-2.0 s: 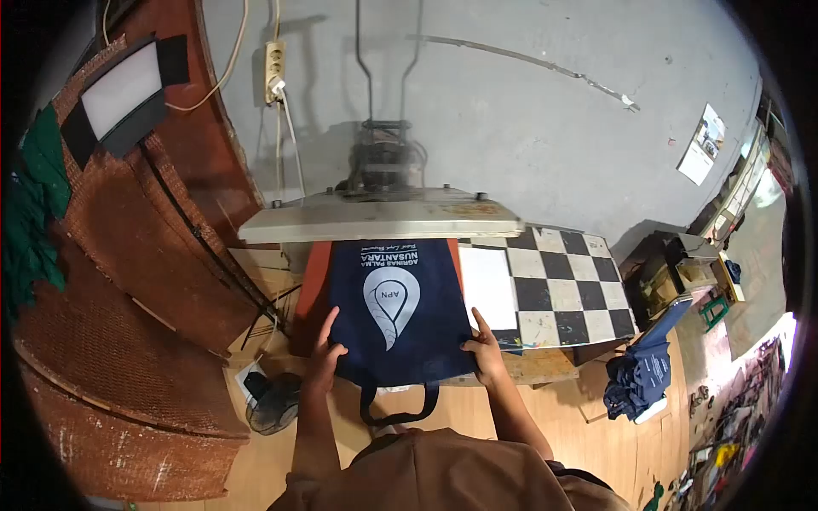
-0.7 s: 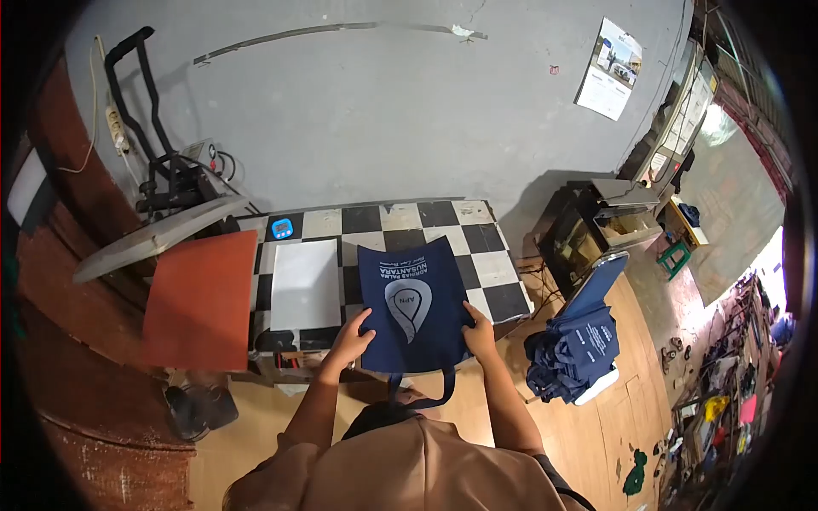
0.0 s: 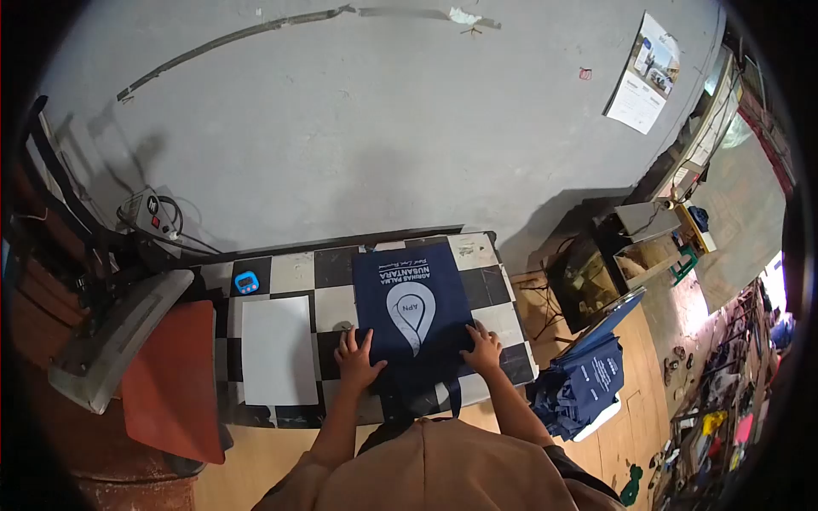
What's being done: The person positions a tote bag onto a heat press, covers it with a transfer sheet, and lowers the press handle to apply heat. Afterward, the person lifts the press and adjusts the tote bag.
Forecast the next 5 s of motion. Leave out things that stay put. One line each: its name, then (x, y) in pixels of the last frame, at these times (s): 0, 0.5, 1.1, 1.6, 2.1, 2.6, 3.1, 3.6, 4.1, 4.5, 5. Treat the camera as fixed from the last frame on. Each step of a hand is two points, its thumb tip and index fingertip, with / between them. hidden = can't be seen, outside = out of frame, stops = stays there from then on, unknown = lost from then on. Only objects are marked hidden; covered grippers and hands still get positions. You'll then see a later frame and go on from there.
left hand: (384, 363)/(368, 332) (385, 361)/(370, 326) (385, 357)/(372, 322) (452, 342)/(445, 317) (389, 298)/(375, 280) (386, 291)/(378, 271) unknown
right hand: (461, 356)/(467, 325) (462, 351)/(467, 317) (461, 347)/(468, 313) (461, 349)/(467, 312) (462, 349)/(465, 314) (391, 294)/(393, 274) (433, 270)/(442, 252) (430, 332)/(435, 308) (456, 340)/(463, 318) (455, 342)/(463, 318) (469, 350)/(476, 324)

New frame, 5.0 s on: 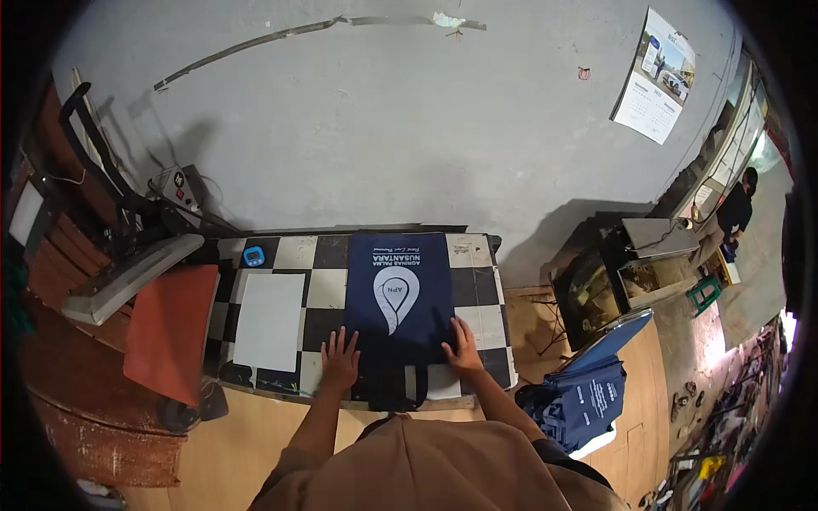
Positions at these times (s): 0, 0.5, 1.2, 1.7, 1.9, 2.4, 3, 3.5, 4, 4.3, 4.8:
left hand: (357, 352)/(355, 333) (362, 377)/(358, 359) (383, 398)/(374, 378) (378, 458)/(377, 442) (391, 478)/(392, 464) (484, 495)/(494, 482) (586, 484)/(594, 470) (601, 441)/(606, 426) (588, 411)/(592, 399) (593, 404)/(592, 393) (583, 404)/(578, 396)
right hand: (444, 345)/(454, 319) (457, 375)/(457, 355) (467, 380)/(471, 362) (456, 448)/(462, 430) (456, 478)/(465, 462) (534, 500)/(549, 484) (619, 477)/(631, 462) (633, 442)/(641, 427) (624, 413)/(630, 400) (630, 401)/(631, 391) (619, 394)/(619, 386)

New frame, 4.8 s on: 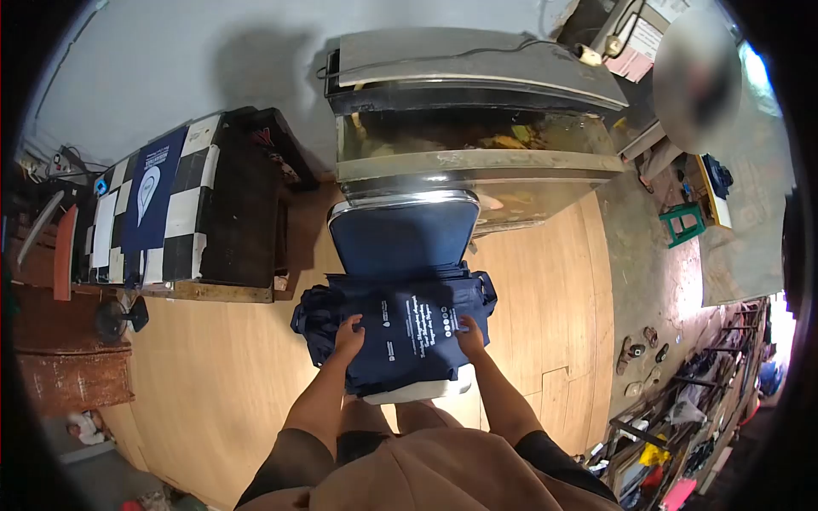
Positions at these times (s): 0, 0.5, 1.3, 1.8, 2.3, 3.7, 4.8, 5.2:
navy tote bag with white logo: (406, 328) (410, 326) (412, 324) (362, 406) (327, 462) (304, 434) (309, 474) (296, 446)
left hand: (362, 330)/(359, 316) (352, 297)/(339, 286) (382, 303)/(379, 288) (359, 398)/(355, 388) (277, 431)/(271, 418) (166, 384)/(162, 369) (294, 450)/(296, 435) (216, 430)/(217, 417)
right hand: (454, 333)/(459, 318) (466, 294)/(477, 281) (462, 298)/(465, 294) (395, 389)/(394, 385) (402, 475)/(407, 466) (508, 406)/(502, 401) (293, 483)/(280, 479) (383, 432)/(388, 419)

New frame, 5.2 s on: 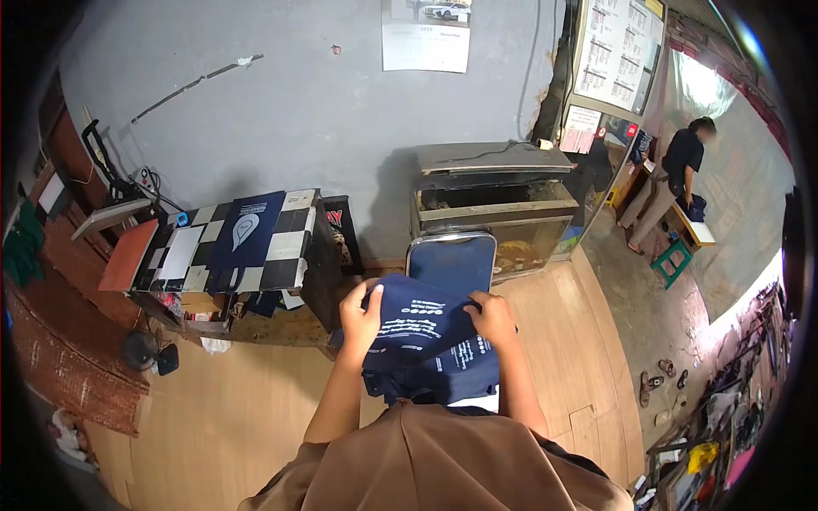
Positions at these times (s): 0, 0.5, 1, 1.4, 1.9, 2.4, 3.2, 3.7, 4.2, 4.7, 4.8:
navy tote bag with white logo: (415, 326) (422, 323) (429, 329) (428, 330) (433, 342) (402, 334) (385, 323) (416, 321) (423, 314) (425, 330) (418, 336)
left hand: (379, 287)/(379, 284) (355, 289)/(359, 288) (356, 294)/(358, 292) (353, 298)/(353, 295) (437, 321)/(434, 307) (366, 289)/(368, 288) (302, 290)/(306, 291) (315, 293)/(320, 289) (324, 290)/(326, 287) (335, 289)/(339, 286) (363, 289)/(366, 287)
right hand: (469, 309)/(471, 299) (501, 282)/(494, 284) (509, 285)/(502, 287) (503, 288)/(497, 289) (436, 317)/(434, 312) (453, 323)/(457, 319) (478, 307)/(481, 302) (517, 282)/(510, 281) (525, 283)/(519, 284) (515, 283)/(515, 278) (495, 290)/(499, 278)

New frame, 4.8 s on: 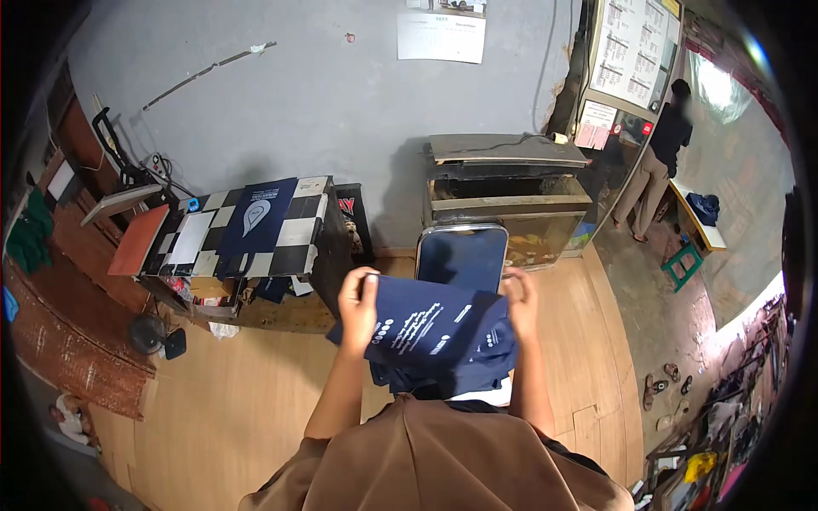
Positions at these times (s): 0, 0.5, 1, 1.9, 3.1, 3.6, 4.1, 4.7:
navy tote bag with white logo: (426, 326) (412, 316) (424, 301) (415, 342) (429, 408) (321, 385) (219, 352) (182, 323)
left hand: (373, 277)/(375, 275) (428, 299)/(422, 280) (437, 319)/(413, 291) (355, 302)/(360, 290) (348, 394)/(349, 391) (256, 372)/(256, 370) (177, 344)/(179, 346) (148, 325)/(150, 326)
right hand: (505, 282)/(510, 271) (445, 305)/(445, 310) (446, 298)/(421, 301) (483, 331)/(482, 326) (502, 377)/(500, 382) (387, 351)/(385, 357) (260, 314)/(259, 322) (213, 287)/(212, 292)

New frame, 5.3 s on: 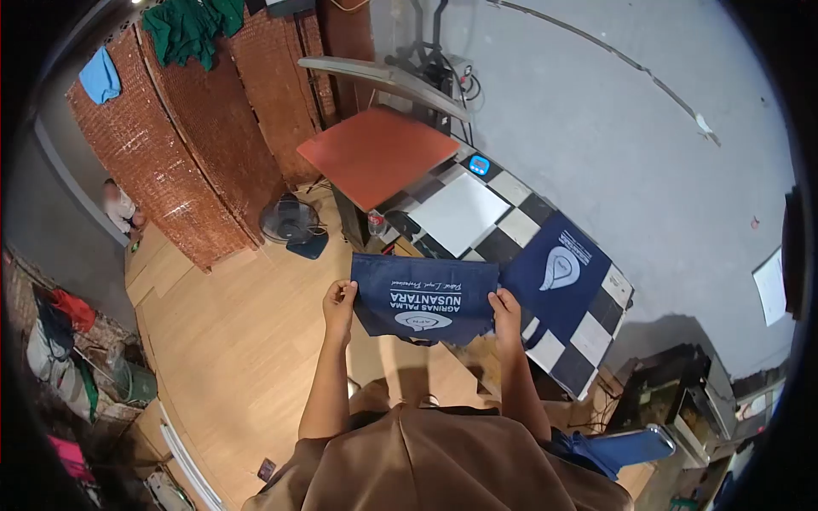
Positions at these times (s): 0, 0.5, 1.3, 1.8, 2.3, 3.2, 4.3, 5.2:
navy tote bag with white logo: (423, 308) (340, 242) (314, 182) (333, 166) (339, 170) (329, 159) (347, 159) (343, 151)
left hand: (353, 281)/(355, 285) (289, 214)/(290, 216) (290, 152)/(290, 154) (316, 132)/(315, 133) (333, 132)/(331, 132) (310, 132)/(312, 134) (326, 136)/(326, 127) (311, 143)/(311, 135)
right hand: (489, 293)/(488, 295) (406, 239)/(406, 239) (365, 184)/(374, 181) (382, 172)/(385, 175) (394, 167)/(402, 168) (368, 186)/(373, 185) (389, 175)/(397, 175) (364, 196)/(370, 193)

